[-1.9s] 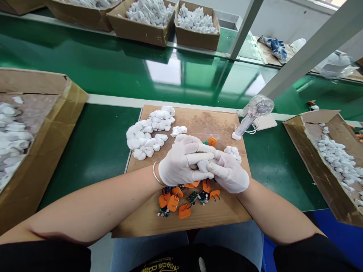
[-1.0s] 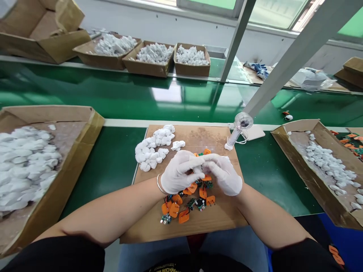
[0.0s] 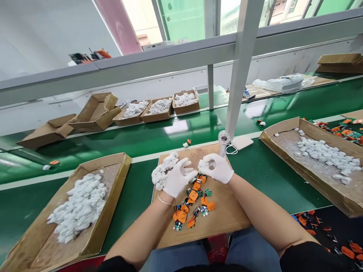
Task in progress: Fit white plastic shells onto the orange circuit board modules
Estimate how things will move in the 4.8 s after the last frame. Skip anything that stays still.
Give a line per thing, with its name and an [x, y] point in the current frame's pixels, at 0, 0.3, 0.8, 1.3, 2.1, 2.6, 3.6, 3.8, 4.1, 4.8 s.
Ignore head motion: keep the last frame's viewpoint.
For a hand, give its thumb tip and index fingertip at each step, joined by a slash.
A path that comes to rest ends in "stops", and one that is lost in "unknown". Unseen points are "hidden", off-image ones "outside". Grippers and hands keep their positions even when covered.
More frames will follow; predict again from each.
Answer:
white plastic shell: [202, 165] [196, 172] [193, 174] [195, 175] [220, 174] [217, 183] [205, 216] [208, 225] [212, 224] [229, 226]
left hand: [197, 171]/[189, 158] [203, 183]/[200, 171] [197, 178]/[190, 167] [194, 181]/[191, 169] [218, 182]/[221, 168] [184, 170]/[183, 165] [206, 229]/[203, 217] [211, 243]/[206, 227] [203, 242]/[202, 230] [180, 188]/[185, 177]
right hand: [199, 169]/[205, 163] [197, 180]/[200, 172] [195, 183]/[192, 169] [198, 168]/[196, 165] [225, 177]/[230, 181] [223, 175]/[223, 173] [205, 227]/[205, 202] [208, 232]/[206, 216] [213, 221]/[215, 203] [225, 218]/[225, 200]

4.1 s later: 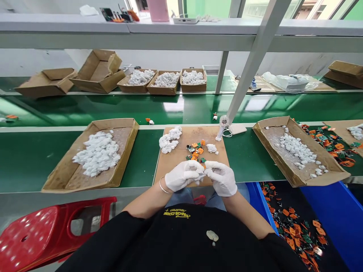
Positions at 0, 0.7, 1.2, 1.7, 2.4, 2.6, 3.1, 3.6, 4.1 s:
orange circuit board module: hidden [186, 147] [188, 143] [203, 182] [205, 185] [204, 178] [206, 185] [206, 193] [206, 193]
white plastic shell: [206, 172] [216, 176] [215, 180] [224, 179] [218, 179] [212, 177] [212, 181] [208, 186] [209, 183]
left hand: [201, 176]/[200, 173] [181, 155]/[186, 148] [186, 146]/[188, 143] [197, 186]/[197, 175] [209, 187]/[207, 175] [206, 182]/[203, 166] [209, 185]/[209, 173] [212, 193]/[211, 179] [215, 200]/[214, 181]
right hand: [207, 171]/[210, 162] [215, 170]/[216, 163] [220, 180]/[218, 169] [228, 186]/[222, 169] [221, 178]/[222, 174] [217, 178]/[216, 169] [213, 185]/[214, 179] [211, 185]/[209, 176] [207, 188]/[211, 177]

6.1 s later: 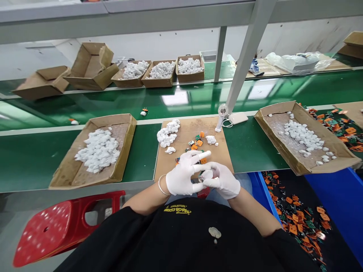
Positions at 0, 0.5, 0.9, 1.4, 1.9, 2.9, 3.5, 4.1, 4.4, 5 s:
orange circuit board module: [204, 181] [210, 177] [211, 177] [212, 191] [215, 193] [213, 192] [208, 180] [207, 181] [209, 183] [209, 178]
white plastic shell: [206, 175] [203, 178] [202, 178] [205, 178] [205, 182] [203, 179] [203, 179] [202, 180] [202, 184] [204, 171]
left hand: [205, 183]/[211, 170] [207, 178]/[206, 177] [206, 177]/[206, 173] [210, 186]/[213, 172] [214, 197]/[217, 174] [208, 195]/[211, 163] [210, 194]/[208, 182] [209, 189]/[204, 186] [208, 190]/[204, 185] [210, 178]/[210, 161]
right hand: [202, 183]/[201, 172] [198, 187]/[201, 179] [198, 185]/[200, 179] [213, 178]/[202, 176] unknown

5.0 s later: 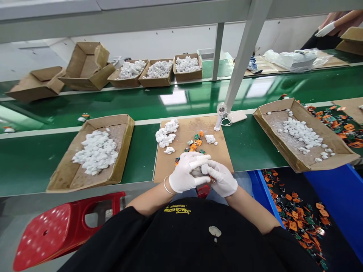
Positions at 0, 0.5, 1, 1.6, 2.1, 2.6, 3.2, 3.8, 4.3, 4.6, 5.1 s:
orange circuit board module: [209, 178] [209, 182] [205, 179] [209, 183] [212, 180] [209, 177] [202, 165] [186, 105] [168, 102] stops
white plastic shell: [204, 170] [202, 176] [201, 179] [204, 184] [203, 179] [203, 173] [196, 163] [180, 105] [153, 109] stops
white plastic shell: hidden hidden hidden hidden hidden hidden hidden hidden hidden [170, 149] [190, 153]
left hand: [210, 177]/[209, 160] [209, 177]/[208, 169] [210, 189]/[210, 175] [208, 183]/[208, 180] [211, 183]/[209, 173] [210, 178]/[211, 163] [209, 170]/[210, 166] [194, 109]/[191, 108] [175, 128]/[171, 123] [174, 154]/[173, 150] [193, 153]/[190, 150]
right hand: [207, 168]/[206, 173] [205, 172]/[201, 175] [197, 180]/[196, 180] [198, 185]/[203, 184] [201, 182]/[205, 182] [204, 170]/[203, 172] [200, 170]/[199, 169] [220, 145]/[218, 140] [219, 144]/[218, 146] [220, 144]/[218, 141] [203, 157]/[202, 151]

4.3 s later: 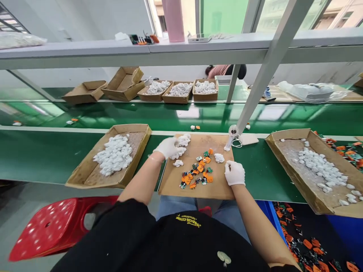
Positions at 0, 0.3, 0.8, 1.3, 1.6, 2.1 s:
white plastic shell: hidden [177, 164] [196, 172] [202, 180] [201, 179] [223, 176]
left hand: [185, 145]/[182, 139] [179, 170]/[179, 166] [199, 172]/[197, 169] [202, 182]/[206, 178] [198, 181]/[203, 176] [172, 169]/[176, 164]
right hand: [225, 166]/[224, 168] [227, 166]/[224, 163] [209, 178]/[208, 172] [203, 182]/[205, 185] [206, 180]/[205, 181] [224, 174]/[224, 167]

